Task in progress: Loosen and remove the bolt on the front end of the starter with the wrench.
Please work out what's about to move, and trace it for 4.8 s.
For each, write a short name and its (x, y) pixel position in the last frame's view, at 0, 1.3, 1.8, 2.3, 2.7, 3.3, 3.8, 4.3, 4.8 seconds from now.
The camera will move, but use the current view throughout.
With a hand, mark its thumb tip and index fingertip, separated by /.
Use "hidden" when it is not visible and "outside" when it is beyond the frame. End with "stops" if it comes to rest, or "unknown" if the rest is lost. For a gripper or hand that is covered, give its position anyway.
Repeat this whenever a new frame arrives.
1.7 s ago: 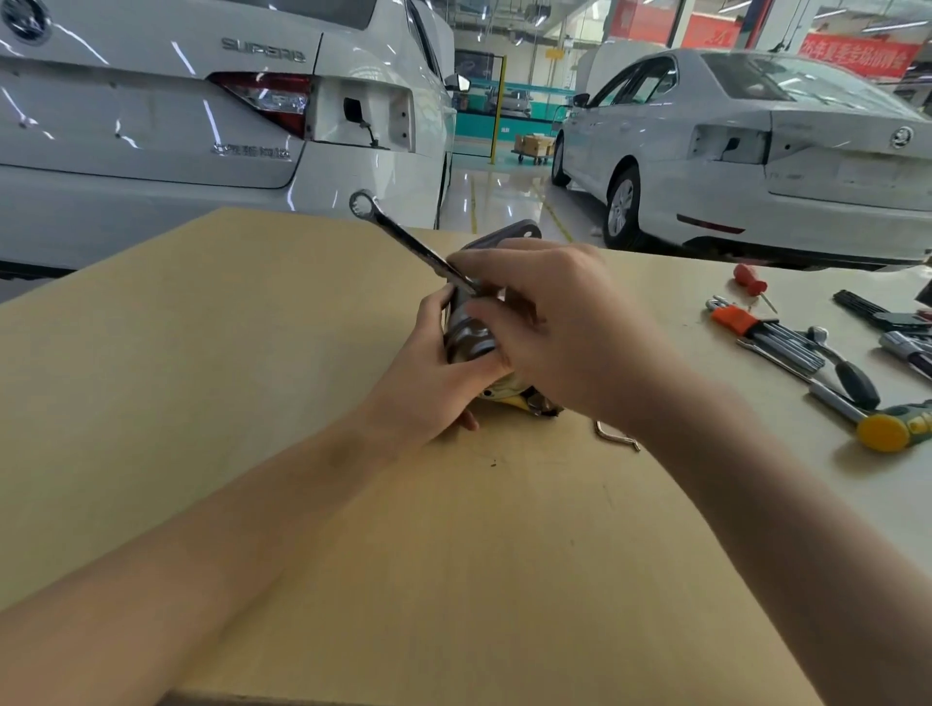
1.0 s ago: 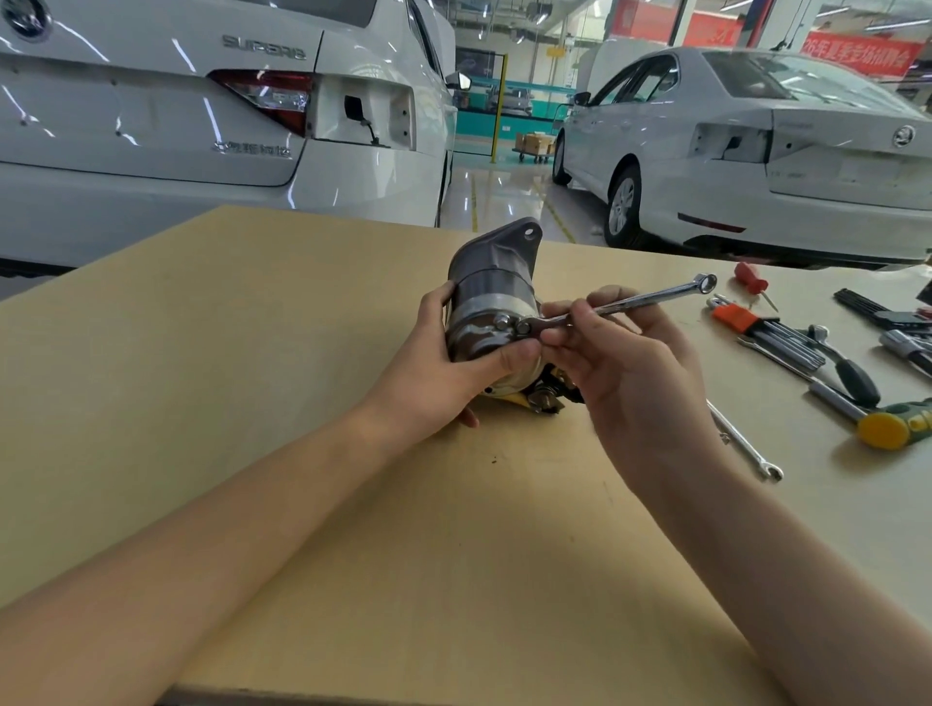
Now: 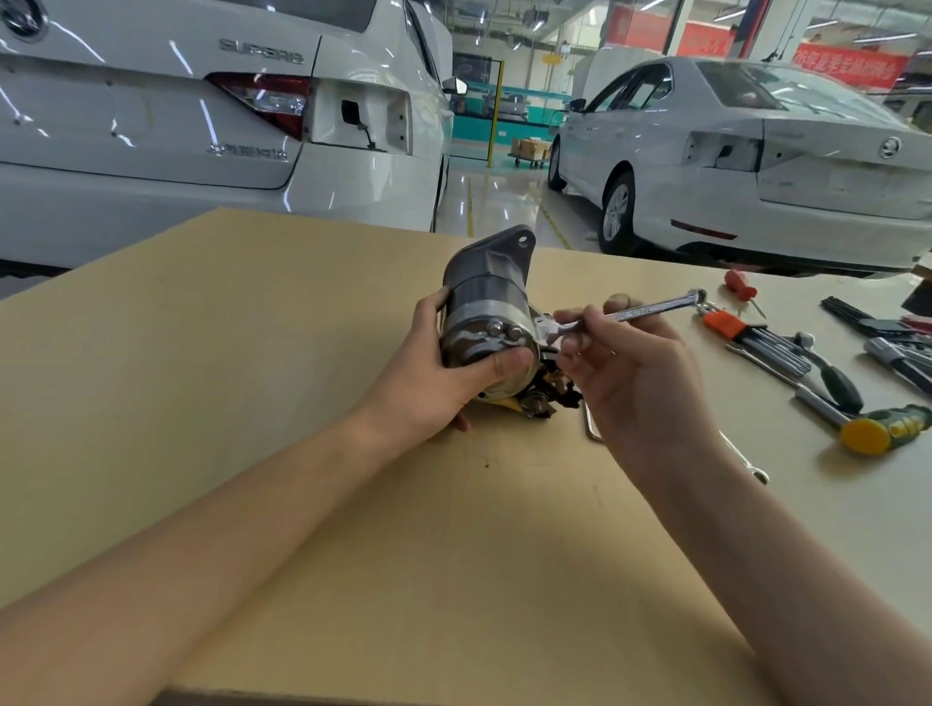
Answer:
silver combination wrench: (619, 316) (606, 313) (611, 308) (501, 204) (599, 317) (607, 308) (476, 212) (606, 308) (608, 289)
right hand: (577, 318)/(603, 312) (567, 318)/(580, 306) (562, 316)/(581, 309) (490, 268)/(466, 223) (563, 319)/(576, 309) (571, 316)/(576, 303) (491, 270)/(466, 236) (571, 308)/(573, 301) (562, 305)/(562, 293)

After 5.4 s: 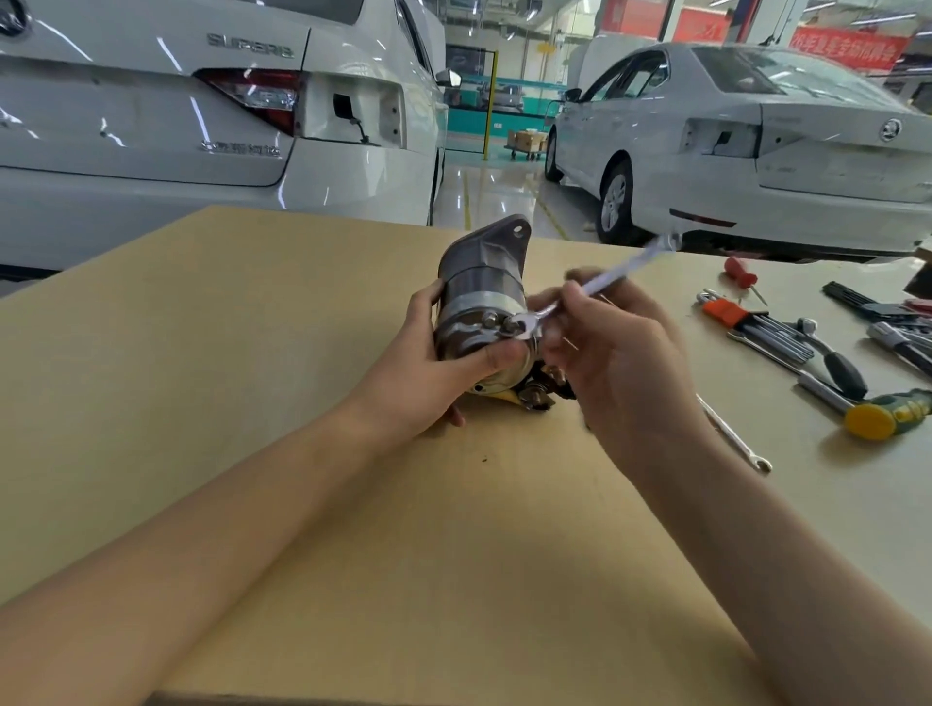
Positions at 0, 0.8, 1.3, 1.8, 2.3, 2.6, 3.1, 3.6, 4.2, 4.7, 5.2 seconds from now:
silver combination wrench: (597, 284) (608, 284) (490, 212) (614, 267) (595, 254) (560, 218) (574, 201) (597, 302) (408, 297) (616, 303) (602, 306)
left hand: (523, 353)/(457, 271) (519, 351)/(454, 270) (532, 349)/(462, 287) (525, 352)/(455, 271) (521, 351)/(454, 271) (519, 344)/(453, 272) (525, 362)/(458, 277) (524, 359)/(450, 271) (483, 381)/(461, 343) (527, 364)/(452, 268) (526, 361)/(447, 271)
right hand: (559, 287)/(560, 276) (555, 299)/(576, 286) (501, 282)/(479, 253) (585, 274)/(572, 266) (558, 273)/(550, 270) (534, 262)/(517, 252) (542, 252)/(522, 249) (567, 305)/(572, 298) (466, 305)/(423, 295) (590, 308)/(597, 297) (569, 304)/(573, 298)

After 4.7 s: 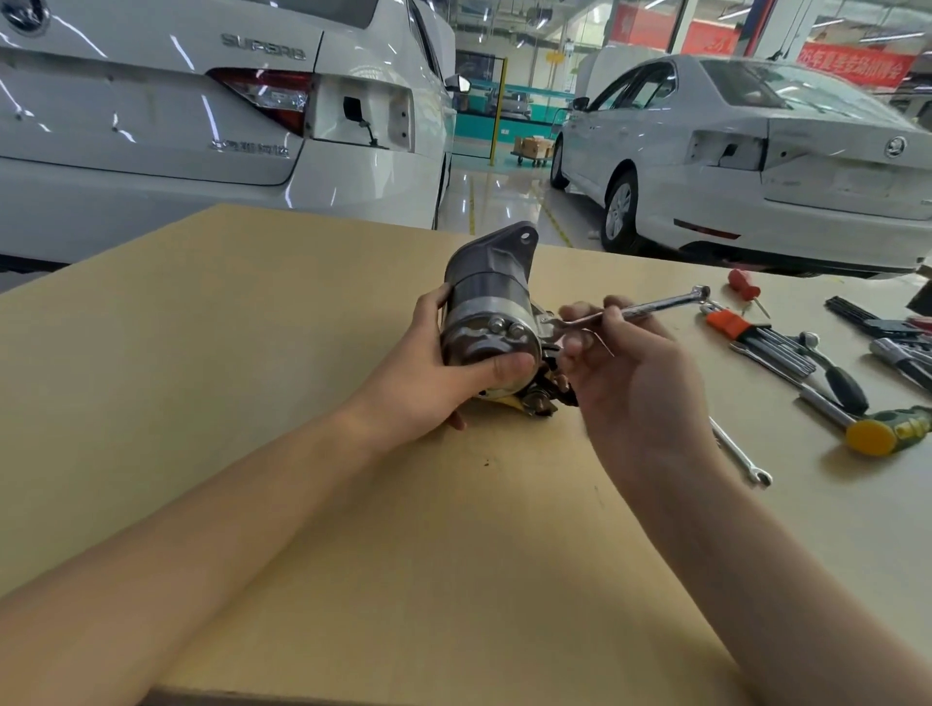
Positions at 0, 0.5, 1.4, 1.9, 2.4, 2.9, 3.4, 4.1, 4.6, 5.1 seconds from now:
silver combination wrench: (623, 313) (610, 316) (424, 288) (603, 330) (617, 297) (568, 191) (601, 328) (610, 319) (598, 159) (590, 349)
left hand: (534, 371)/(461, 273) (533, 368)/(456, 276) (526, 357)/(476, 298) (528, 360)/(459, 277) (525, 355)/(458, 275) (529, 356)/(466, 288) (530, 361)/(462, 276) (531, 354)/(462, 274) (531, 356)/(465, 280) (536, 352)/(462, 273)
right hand: (597, 317)/(605, 306) (577, 313)/(582, 307) (471, 301)/(434, 289) (577, 319)/(588, 315) (574, 304)/(587, 295) (530, 265)/(515, 245) (565, 320)/(576, 314) (569, 316)/(588, 299) (552, 219)/(534, 209) (552, 339)/(557, 333)

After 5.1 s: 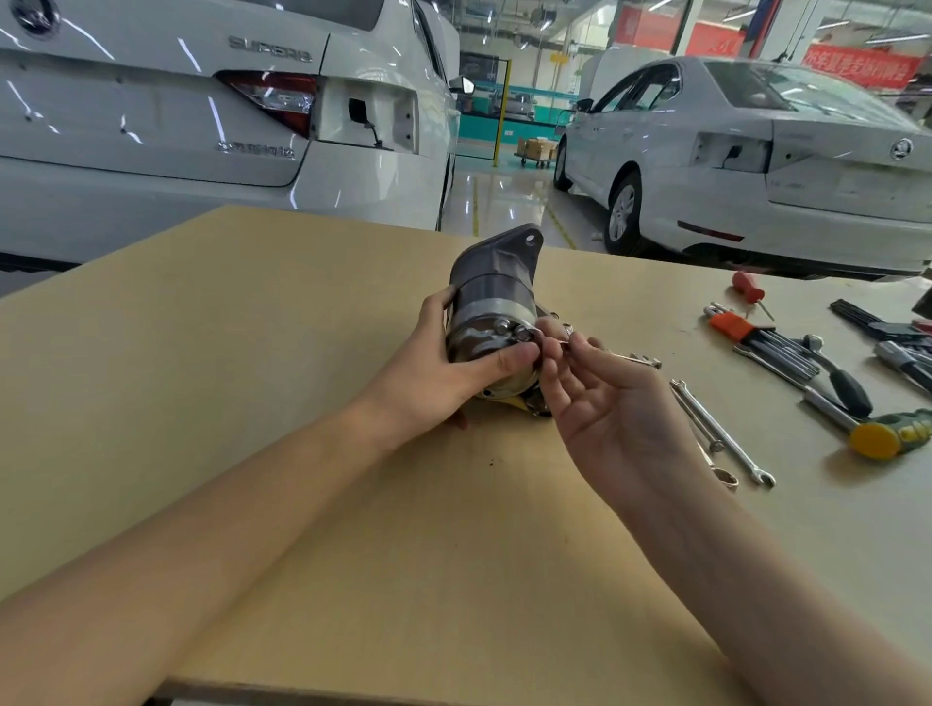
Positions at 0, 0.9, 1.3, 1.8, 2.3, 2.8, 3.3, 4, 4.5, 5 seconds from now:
silver combination wrench: (594, 351) (453, 228) (606, 339) (606, 357) (401, 299) (600, 353) (584, 353) (637, 255) (586, 351) (488, 242)
grey metal starter motor: (497, 316) (492, 318) (498, 315) (497, 314) (491, 266) (496, 314) (497, 315) (497, 314) (497, 315) (482, 316)
left hand: (540, 353)/(467, 274) (539, 355)/(488, 311) (545, 362)/(466, 274) (536, 352)/(469, 276) (484, 372)/(481, 368) (544, 371)/(466, 275) (534, 348)/(467, 276) (547, 373)/(469, 277) (536, 350)/(469, 276) (536, 353)/(479, 295)
right hand: (556, 341)/(561, 334) (477, 270)/(447, 238) (573, 323)/(575, 318) (566, 334)/(566, 331) (443, 313)/(409, 285) (565, 337)/(564, 330) (561, 345)/(561, 339) (581, 262)/(582, 255) (557, 342)/(564, 328) (489, 280)/(475, 254)

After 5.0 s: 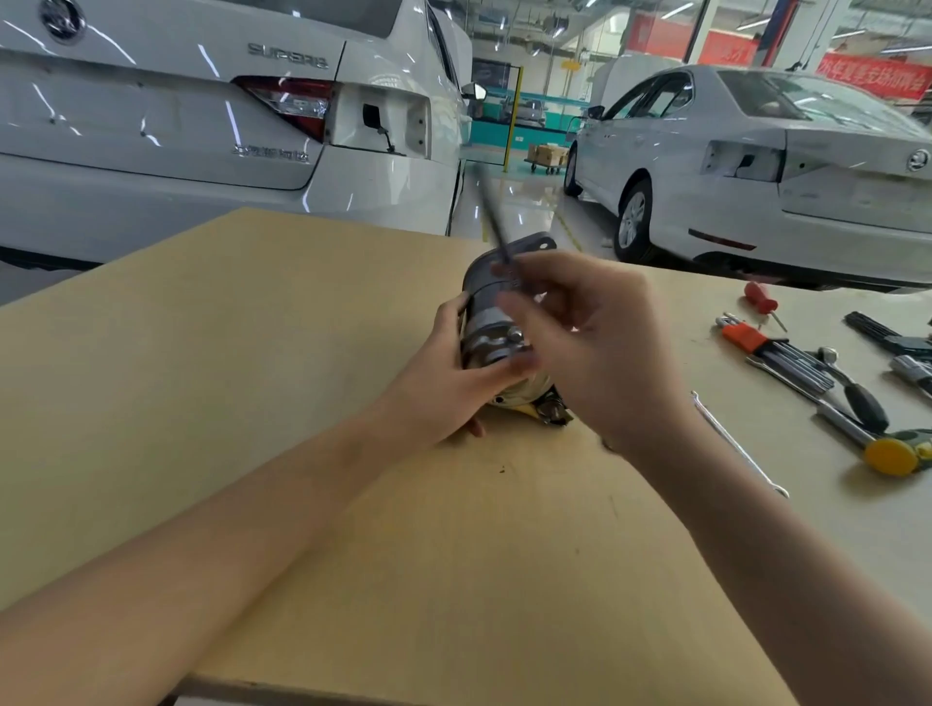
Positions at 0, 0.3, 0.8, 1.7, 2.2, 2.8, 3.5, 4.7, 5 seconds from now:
silver combination wrench: (504, 250) (515, 215) (616, 362) (577, 200) (619, 354) (531, 258) (628, 348) (642, 340) (625, 350)
left hand: (549, 361)/(492, 301) (557, 385)/(493, 317) (569, 369)/(481, 283) (557, 377)/(491, 314) (557, 372)/(479, 284) (548, 360)/(484, 301) (559, 391)/(482, 285) (548, 389)/(475, 286) (554, 384)/(476, 285)
right hand: (504, 289)/(491, 263) (520, 293)/(506, 276) (574, 350)/(600, 358) (532, 286)/(517, 254) (582, 333)/(591, 321) (519, 298)/(511, 284) (586, 328)/(605, 334) (601, 317)/(618, 329) (585, 317)/(593, 316)

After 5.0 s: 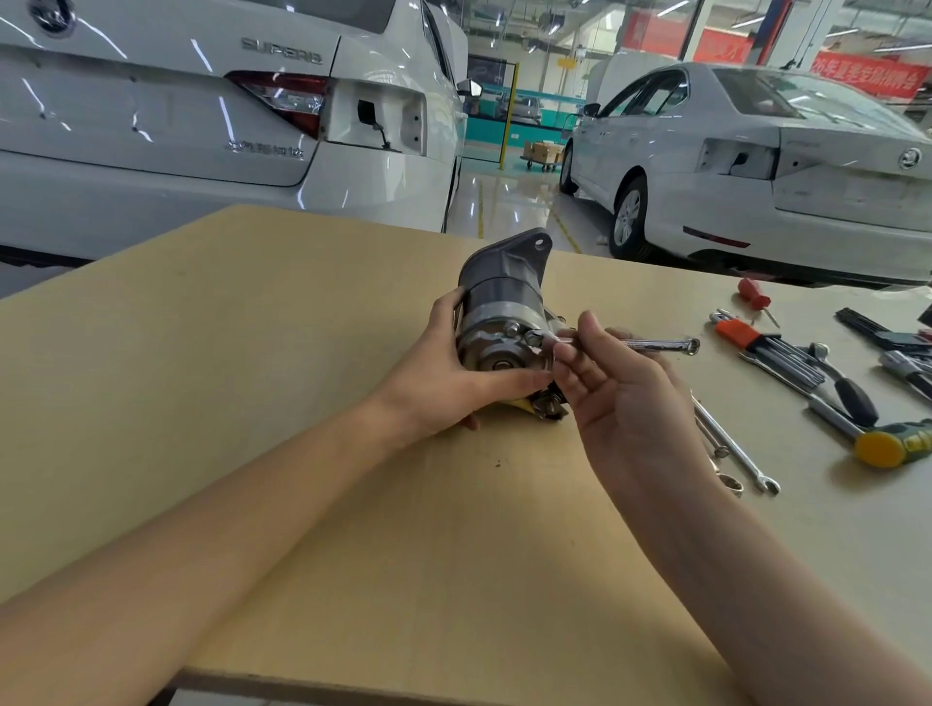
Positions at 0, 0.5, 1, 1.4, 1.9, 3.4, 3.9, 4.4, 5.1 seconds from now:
silver combination wrench: (619, 345) (617, 341) (428, 307) (620, 344) (627, 321) (613, 349) (623, 331) (549, 253) (611, 345)
grey metal starter motor: (505, 319) (506, 318) (498, 279) (505, 319) stops
left hand: (548, 379)/(471, 281) (544, 350)/(474, 278) (497, 385)/(486, 358) (558, 390)/(475, 277) (541, 366)/(472, 275) (541, 363)/(482, 280) (540, 354)/(481, 276) (519, 398)/(480, 327) (566, 364)/(478, 277)
right hand: (579, 312)/(587, 311) (584, 313)/(591, 322) (464, 320)/(460, 310) (580, 312)/(569, 323) (581, 302)/(587, 313) (584, 319)/(584, 327) (585, 309)/(589, 318) (511, 313)/(507, 301) (572, 324)/(564, 322)

